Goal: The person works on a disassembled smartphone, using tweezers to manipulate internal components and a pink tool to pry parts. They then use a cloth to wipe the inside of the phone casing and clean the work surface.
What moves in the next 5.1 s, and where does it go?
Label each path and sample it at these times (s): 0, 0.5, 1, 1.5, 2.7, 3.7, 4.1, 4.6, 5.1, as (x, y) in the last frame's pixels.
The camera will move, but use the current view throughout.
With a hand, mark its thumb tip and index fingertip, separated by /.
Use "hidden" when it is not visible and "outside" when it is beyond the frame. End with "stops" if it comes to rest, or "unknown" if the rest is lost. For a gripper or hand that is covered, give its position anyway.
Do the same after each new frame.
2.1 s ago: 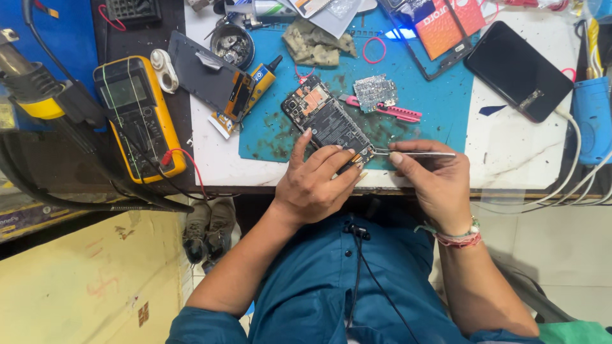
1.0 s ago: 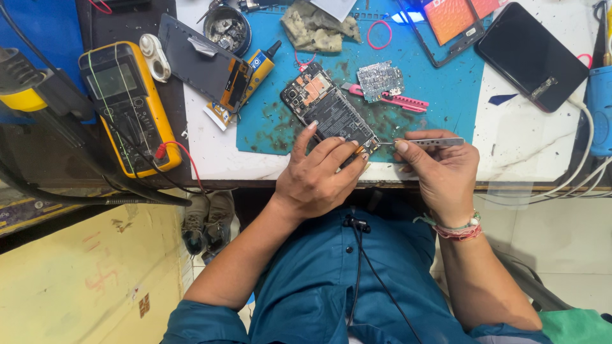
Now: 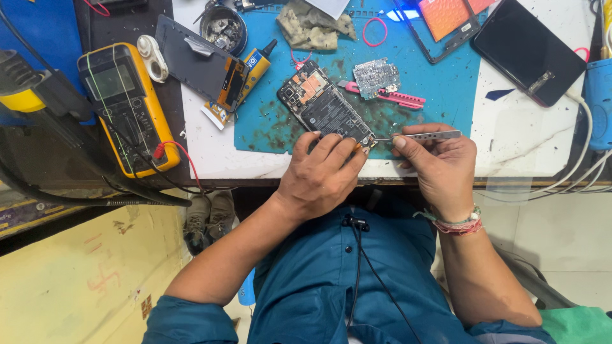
metal tweezers: (419, 137) (420, 139) (419, 140) (429, 137) (424, 141) (386, 102) (386, 102) (388, 105) (397, 116)
right hand: (400, 141)/(404, 131) (401, 142)/(406, 132) (398, 142)/(405, 134) (411, 138)/(416, 130) (407, 140)/(414, 131) (362, 116)/(383, 119) (365, 119)/(381, 122) (372, 126)/(384, 129) (379, 135)/(392, 140)

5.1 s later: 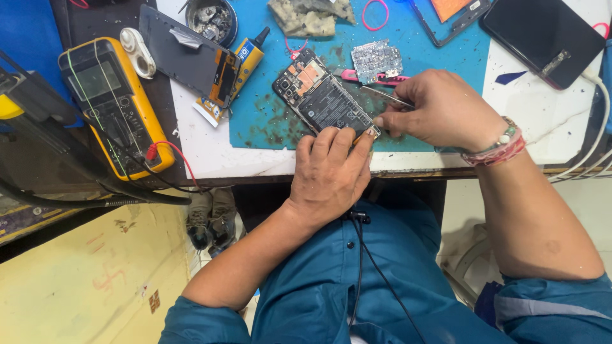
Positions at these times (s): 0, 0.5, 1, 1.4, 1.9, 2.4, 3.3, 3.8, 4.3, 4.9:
disassembled smartphone: (325, 100) (329, 103) (323, 99) (319, 99) (324, 102) (324, 102) (326, 98) (322, 110) (301, 119) (301, 119)
metal tweezers: (398, 101) (406, 105) (400, 121) (396, 121) (416, 113) (481, 113) (445, 133) (493, 77) stops
left hand: (367, 158)/(370, 129) (361, 166)/(367, 137) (354, 165)/(364, 142) (354, 167)/(364, 141) (359, 166)/(370, 137) (360, 160)/(366, 137) (358, 161)/(362, 132) (366, 175)/(368, 134) (330, 197)/(324, 183) (300, 160)/(280, 119)
right hand: (380, 123)/(394, 127) (382, 127)/(392, 131) (380, 140)/(394, 140) (376, 139)/(391, 142) (384, 122)/(386, 128) (460, 101)/(442, 108) (426, 128)/(421, 118) (420, 99)/(438, 75) outside outside

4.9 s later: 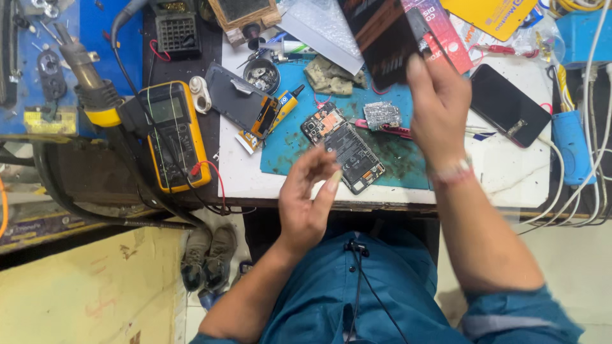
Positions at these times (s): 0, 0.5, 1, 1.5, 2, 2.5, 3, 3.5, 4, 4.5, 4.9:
disassembled smartphone: (342, 147) (342, 147) (342, 147) (342, 147) (347, 151) (324, 170) (335, 158) (340, 160) (377, 181) (388, 157) (388, 151)
pink utility knife: (391, 130) (391, 130) (391, 130) (391, 130) (391, 130) (391, 130) (391, 130) (391, 130) (391, 130) (440, 63) (466, 119)
black replacement screen with orange print: (380, 33) (389, 113) (370, 130) (376, 125) (376, 123) (365, 135) (419, 105) (385, 42) stops
small silver circuit board: (382, 116) (382, 116) (382, 116) (382, 116) (382, 116) (382, 116) (382, 116) (382, 116) (382, 116) (419, 73) (411, 84)
left hand: (332, 180)/(322, 148) (366, 170)/(370, 165) (367, 165)/(374, 158) (339, 191)/(327, 158) (323, 175)/(327, 158) (326, 165)/(333, 155) (337, 162)/(348, 142) (328, 162)/(343, 145) (365, 183)/(371, 171) (382, 169)/(376, 154) (362, 165)/(344, 140)
right hand: (411, 61)/(403, 79) (395, 168)/(398, 155) (389, 167)/(398, 161) (396, 159)/(389, 149) (401, 155)/(386, 145) (398, 170)/(385, 155) (431, 146)/(425, 136) (394, 106)/(403, 83) (414, 154)/(421, 135) (435, 95)/(431, 76) (470, 140)/(465, 122)

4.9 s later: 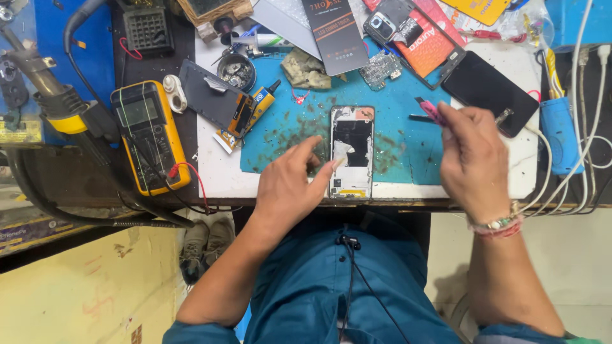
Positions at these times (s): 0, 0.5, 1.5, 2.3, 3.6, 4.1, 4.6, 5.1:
pink utility knife: (433, 114) (356, 125) (407, 192) hidden hidden hidden hidden hidden
left hand: (335, 163)/(317, 138) (358, 218)/(341, 160) (348, 207)/(326, 144) (356, 209)/(338, 156) (358, 213)/(318, 140) (357, 209)/(336, 155) stops
right hand: (445, 133)/(439, 114) (364, 129)/(360, 118) (359, 214)/(338, 198) (343, 116)/(343, 111) (347, 177)/(340, 170) (354, 177)/(344, 170) (344, 116)/(341, 112) (344, 119)/(338, 114)

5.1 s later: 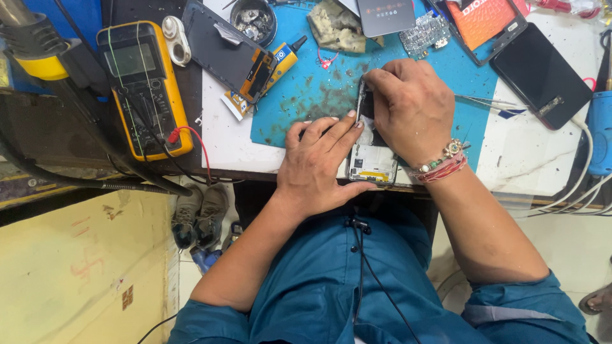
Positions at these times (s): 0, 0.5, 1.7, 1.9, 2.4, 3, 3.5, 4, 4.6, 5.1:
left hand: (373, 190)/(358, 126) (374, 195)/(329, 103) (375, 187)/(360, 128) (376, 187)/(361, 128) (376, 187)/(360, 128) (376, 187)/(360, 128) (374, 189)/(360, 129) (375, 188)/(359, 129) (375, 188)/(360, 129) (372, 191)/(340, 107)
right hand: (374, 83)/(368, 77) (367, 147)/(360, 131) (376, 82)/(375, 77) (372, 78)/(372, 73) (369, 78)/(369, 73) (370, 79)/(370, 74) (370, 78)/(370, 74) (369, 83)/(369, 77) (367, 90)/(367, 85) (370, 134)/(365, 125)

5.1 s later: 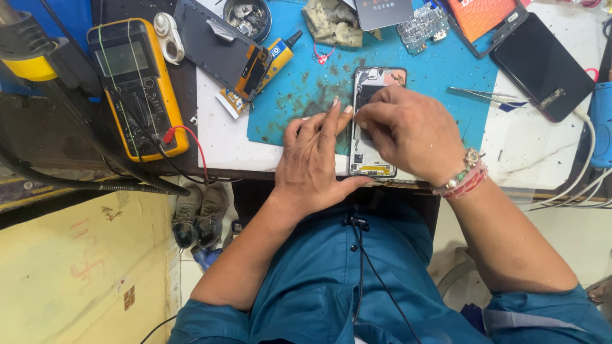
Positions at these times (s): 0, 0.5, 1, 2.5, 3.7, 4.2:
left hand: (369, 187)/(336, 102) (361, 180)/(355, 122) (364, 182)/(356, 123) (370, 181)/(355, 122) (364, 183)/(336, 100) (347, 180)/(337, 133)
right hand: (367, 128)/(362, 120) (365, 175)/(357, 166) (370, 180)/(358, 170) (368, 78)/(363, 75) (368, 174)/(354, 156) (351, 142)/(406, 97)

